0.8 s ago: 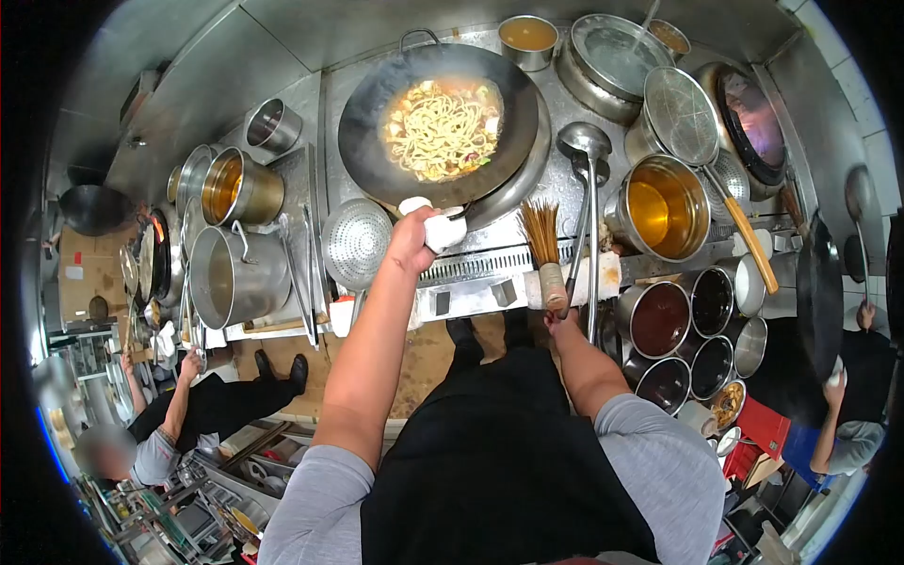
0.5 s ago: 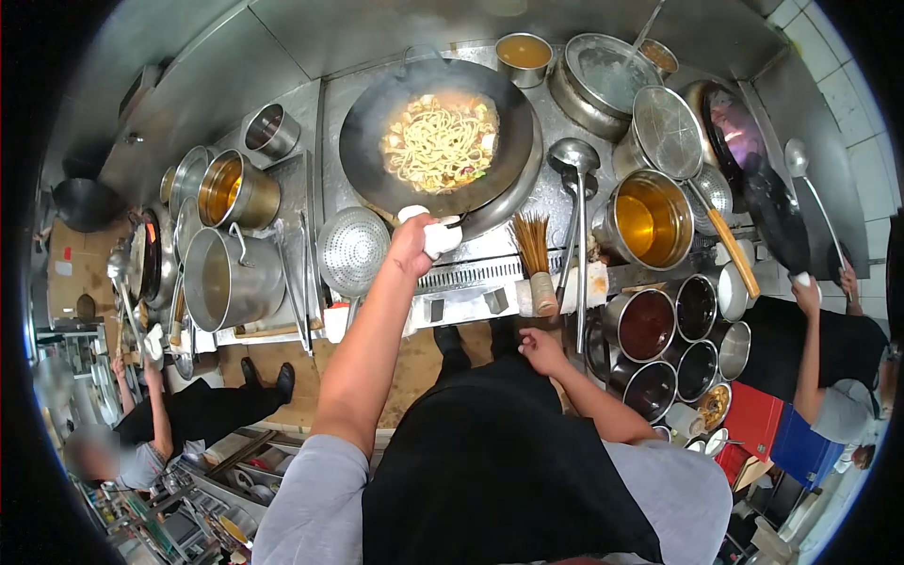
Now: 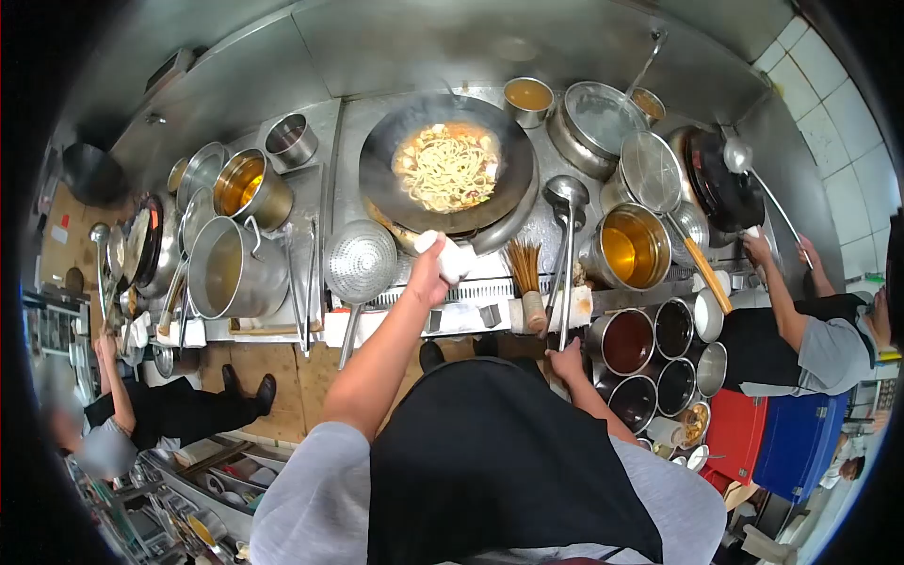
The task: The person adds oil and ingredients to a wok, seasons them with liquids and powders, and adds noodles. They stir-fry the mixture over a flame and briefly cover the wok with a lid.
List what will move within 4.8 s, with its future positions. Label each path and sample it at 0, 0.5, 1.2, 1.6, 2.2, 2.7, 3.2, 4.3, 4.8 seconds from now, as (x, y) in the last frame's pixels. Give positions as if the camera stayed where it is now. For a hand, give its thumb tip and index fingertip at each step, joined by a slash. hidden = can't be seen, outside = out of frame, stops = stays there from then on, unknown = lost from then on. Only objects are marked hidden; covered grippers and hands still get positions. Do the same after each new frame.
white cloth: (449, 257) (461, 301) (452, 318) stops
long steel ladle: (569, 254) (526, 188) (347, 262) (447, 249) (531, 301) (512, 246) (497, 225) (535, 237) (540, 225)
left hand: (444, 234)/(451, 238) (470, 322)/(454, 297) (402, 392)/(390, 386) (362, 395)/(352, 384) (383, 397)/(378, 384) (384, 390)/(375, 379) (430, 351)/(414, 333) (474, 293)/(465, 257) (473, 295)/(464, 267)
right hand: (550, 347)/(577, 332) (541, 306)/(539, 290) (450, 350)/(431, 332) (475, 345)/(463, 307) (527, 393)/(538, 349) (532, 328)/(531, 291) (528, 284)/(519, 250) (543, 315)/(554, 277) (548, 300)/(559, 263)

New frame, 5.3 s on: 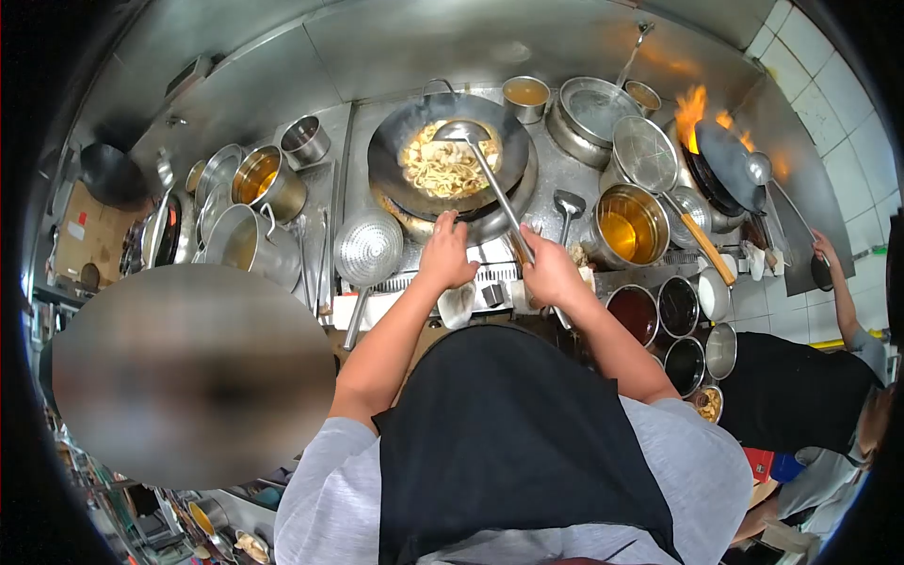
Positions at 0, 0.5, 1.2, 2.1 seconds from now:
long steel ladle: (501, 201) (560, 230) (564, 266) (564, 266)
round metal wok lid: hidden hidden (593, 365) (572, 373)
left hand: (474, 261)/(464, 232) (470, 229)/(460, 221) (507, 412)/(520, 406) (487, 403)/(496, 392)
right hand: (533, 263)/(526, 227) (542, 269)/(561, 242) (530, 408)/(531, 406) (583, 383)/(588, 386)

